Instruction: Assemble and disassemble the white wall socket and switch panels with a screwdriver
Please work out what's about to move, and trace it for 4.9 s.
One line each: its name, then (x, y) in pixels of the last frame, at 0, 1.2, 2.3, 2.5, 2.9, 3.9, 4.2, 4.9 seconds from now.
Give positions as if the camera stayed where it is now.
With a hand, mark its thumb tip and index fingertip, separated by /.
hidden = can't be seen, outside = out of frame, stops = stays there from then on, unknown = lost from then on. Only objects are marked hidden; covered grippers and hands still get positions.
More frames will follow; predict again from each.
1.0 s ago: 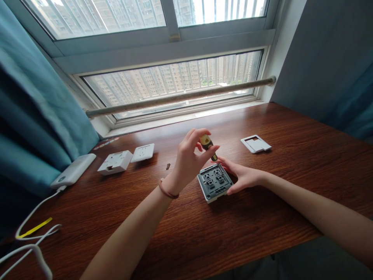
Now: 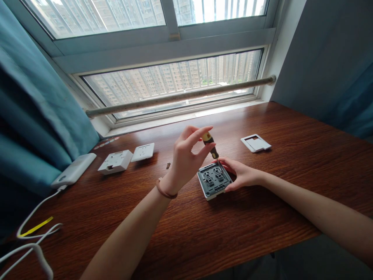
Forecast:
yellow and gray screwdriver: (213, 149) (208, 150) (217, 151) (215, 151) (215, 151) (210, 161) (262, 165) (249, 174)
switch mechanism in white box: (214, 180) (213, 180) (215, 181) (215, 181) (215, 182) (217, 176) (229, 181) (229, 181)
left hand: (213, 144)/(215, 128) (216, 146)/(211, 131) (217, 149)/(221, 127) (223, 154)/(218, 132) (221, 152)/(219, 131) (206, 141)/(201, 135) (233, 172)/(230, 156) (243, 193)/(258, 191)
right hand: (228, 194)/(213, 164) (228, 194)/(214, 164) (228, 194)/(213, 164) (228, 193)/(213, 164) (228, 193)/(213, 164) (226, 179)/(216, 155) (242, 142)/(233, 147) (227, 159)/(224, 168)

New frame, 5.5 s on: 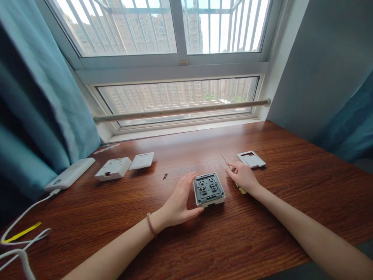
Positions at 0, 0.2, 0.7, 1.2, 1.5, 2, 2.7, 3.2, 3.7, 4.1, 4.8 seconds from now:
white switch rocker: (251, 160) (251, 160) (251, 160) (251, 160) (251, 160) (251, 160) (250, 160) (249, 159) (249, 159) (241, 155) (209, 188)
left hand: (201, 207)/(199, 175) (200, 208)/(200, 176) (200, 204)/(199, 176) (200, 204)/(199, 176) (200, 205)/(198, 177) (201, 205)/(200, 177) (201, 204)/(201, 178) (201, 204)/(201, 179) (202, 204)/(202, 179) (202, 205)/(200, 178) (211, 201)/(205, 179)
right hand: (227, 169)/(226, 165) (227, 170)/(227, 168) (229, 171)/(228, 169) (229, 173)/(228, 169) (229, 174)/(228, 168) (229, 174)/(228, 168) (244, 156)/(244, 152) (247, 161)/(248, 156) (249, 161)/(248, 154) (240, 158)/(242, 149) (209, 196)/(209, 183)

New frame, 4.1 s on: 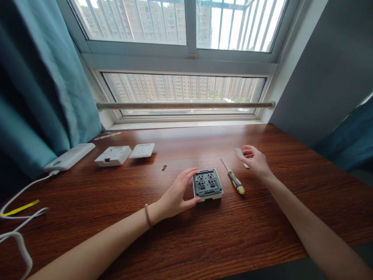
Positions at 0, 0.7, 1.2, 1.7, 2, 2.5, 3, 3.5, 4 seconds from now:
white switch rocker: (241, 154) (207, 182) (201, 180) (201, 180) (201, 180) (201, 180) (201, 180) (200, 179) (200, 175)
left hand: (198, 198)/(199, 172) (207, 195)/(204, 173) (202, 192)/(200, 172) (200, 194)/(200, 172) (201, 207)/(204, 182) (201, 201)/(204, 182) (201, 201)/(205, 183) (198, 195)/(202, 178) (197, 196)/(208, 184)
right hand: (239, 157)/(242, 149) (207, 190)/(207, 178) (210, 196)/(202, 184) (208, 196)/(200, 186) (209, 196)/(200, 185) (210, 197)/(199, 187) (210, 196)/(199, 187) (240, 152)/(239, 154) (252, 160)/(258, 160)

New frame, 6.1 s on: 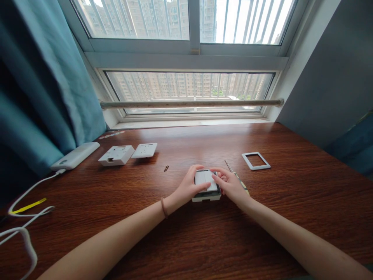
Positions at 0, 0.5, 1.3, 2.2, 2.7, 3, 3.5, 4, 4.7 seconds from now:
white switch cover frame: (256, 161) (256, 161) (256, 161) (250, 156) (211, 179) (211, 179) (204, 183) stops
left hand: (210, 183)/(205, 168) (210, 184)/(205, 169) (209, 184)/(208, 172) (213, 196)/(208, 172) (212, 198)/(205, 164) (208, 196)/(201, 162) (199, 201)/(195, 169) (199, 204)/(197, 170) (198, 199)/(196, 168)
right hand: (212, 177)/(210, 171) (211, 177)/(211, 172) (214, 175)/(211, 168) (258, 155)/(258, 153) (222, 176)/(218, 170) (221, 175)/(218, 169) (218, 179)/(214, 173) (219, 181)/(215, 173) (217, 183)/(213, 170)

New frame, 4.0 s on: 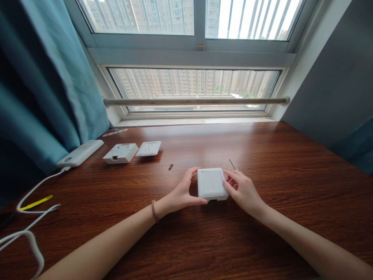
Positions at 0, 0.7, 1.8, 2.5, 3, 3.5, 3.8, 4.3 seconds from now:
right hand: (225, 181)/(221, 173) (223, 182)/(219, 170) (220, 196)/(219, 168) (220, 200)/(219, 169) (220, 201)/(219, 169) (220, 203)/(219, 171) stops

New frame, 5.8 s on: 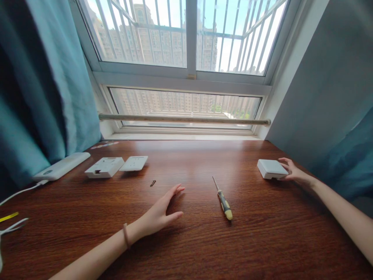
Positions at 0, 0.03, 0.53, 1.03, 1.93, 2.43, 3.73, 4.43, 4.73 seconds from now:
white wall socket panel: (134, 164) (134, 164) (134, 164) (134, 164) (135, 165) (135, 164) (178, 201) (178, 202) (175, 198)
white socket cover frame: (134, 163) (134, 163) (134, 163) (134, 163) (135, 165) (135, 164) (178, 200) (180, 202) (186, 193)
left hand: (180, 213)/(181, 185) (180, 213)/(181, 185) (179, 217)/(182, 187) (177, 217)/(183, 193) (129, 168)/(132, 168) (129, 169)/(132, 166) (176, 202)/(182, 197) (169, 191)/(183, 197) (174, 196)/(180, 195)

